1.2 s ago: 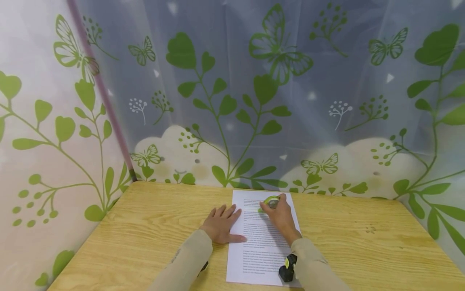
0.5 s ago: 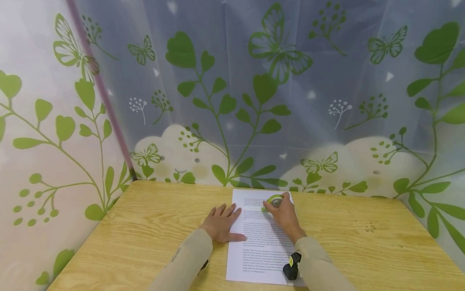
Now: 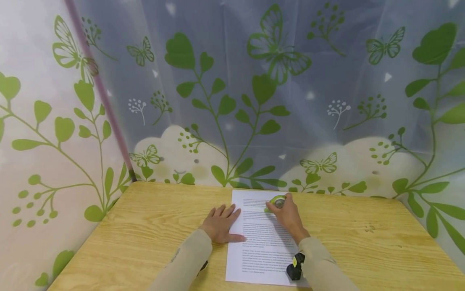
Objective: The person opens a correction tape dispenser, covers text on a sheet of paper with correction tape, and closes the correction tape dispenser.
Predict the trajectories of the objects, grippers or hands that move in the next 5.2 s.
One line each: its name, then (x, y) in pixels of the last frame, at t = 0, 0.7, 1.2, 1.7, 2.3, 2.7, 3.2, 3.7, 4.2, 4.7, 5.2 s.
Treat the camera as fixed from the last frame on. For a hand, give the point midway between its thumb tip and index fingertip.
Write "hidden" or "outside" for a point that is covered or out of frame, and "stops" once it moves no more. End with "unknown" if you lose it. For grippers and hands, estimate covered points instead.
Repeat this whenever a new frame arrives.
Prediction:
green correction tape dispenser: (278, 202) (282, 203) (285, 203) (288, 203) (291, 203) (293, 203) (296, 203) (298, 203) (299, 203) (301, 203) (306, 204)
right hand: (272, 197) (279, 195) (280, 198) (282, 198) (285, 198) (287, 198) (290, 197) (292, 197) (292, 199) (293, 200) (303, 194)

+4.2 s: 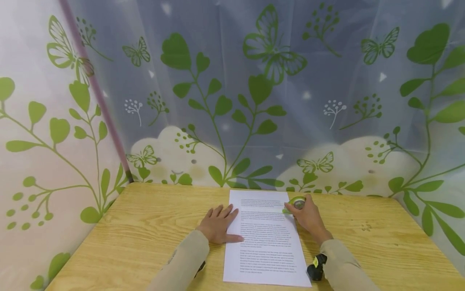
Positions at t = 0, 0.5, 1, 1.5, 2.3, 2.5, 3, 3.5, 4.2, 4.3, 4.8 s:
green correction tape dispenser: (296, 203) (298, 203) (304, 203) (292, 200) (254, 202) stops
right hand: (290, 198) (291, 199) (300, 193) (286, 192) (250, 195) stops

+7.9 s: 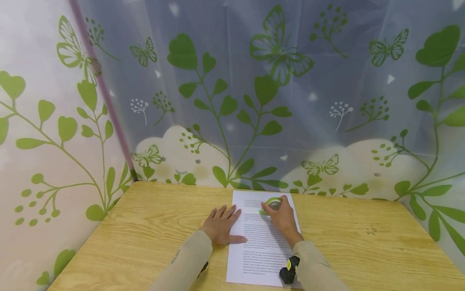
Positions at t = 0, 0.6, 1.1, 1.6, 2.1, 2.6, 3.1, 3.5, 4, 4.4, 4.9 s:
green correction tape dispenser: (272, 205) (275, 205) (278, 205) (280, 205) (283, 205) (286, 205) (290, 206) (293, 206) (295, 206) (298, 206) (299, 206)
right hand: (267, 199) (269, 200) (272, 200) (275, 199) (278, 200) (280, 200) (284, 200) (285, 201) (288, 201) stops

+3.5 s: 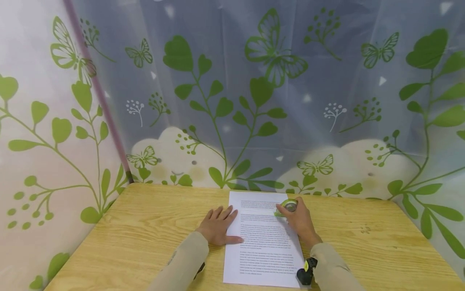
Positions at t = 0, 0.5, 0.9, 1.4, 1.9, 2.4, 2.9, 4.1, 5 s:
green correction tape dispenser: (288, 206) (291, 206) (293, 206) (295, 206) (296, 206) (298, 206) (301, 206) (296, 206) (303, 206)
right hand: (281, 201) (284, 201) (286, 201) (287, 201) (288, 201) (291, 199) (295, 197) (289, 199) (295, 199)

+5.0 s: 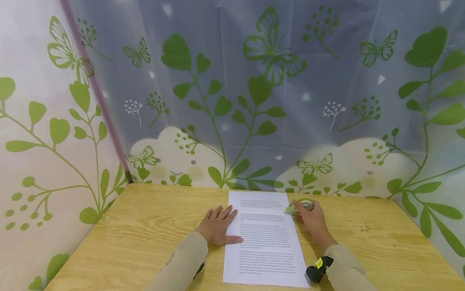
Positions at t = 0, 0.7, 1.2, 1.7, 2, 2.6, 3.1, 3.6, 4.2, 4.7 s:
green correction tape dispenser: (302, 205) (303, 204) (267, 200) (254, 205) (254, 205) (251, 205) (252, 204) (255, 205) (259, 206) (263, 207)
right hand: (295, 198) (298, 195) (263, 194) (250, 199) (249, 200) (248, 200) (248, 200) (251, 200) (254, 201) (258, 202)

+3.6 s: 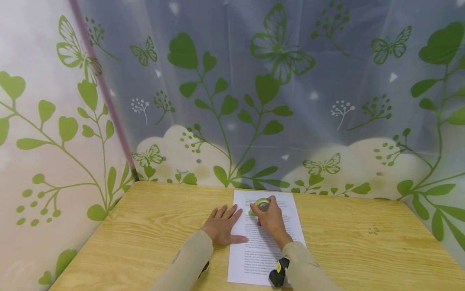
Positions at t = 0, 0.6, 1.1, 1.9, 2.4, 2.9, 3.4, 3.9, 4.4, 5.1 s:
green correction tape dispenser: (261, 205) (265, 206) (269, 207) (272, 207) (275, 206) (278, 206) (280, 207) (282, 207) (284, 206) (288, 207)
right hand: (257, 200) (260, 201) (264, 202) (267, 202) (269, 203) (271, 203) (273, 203) (275, 203) (277, 202) (280, 202)

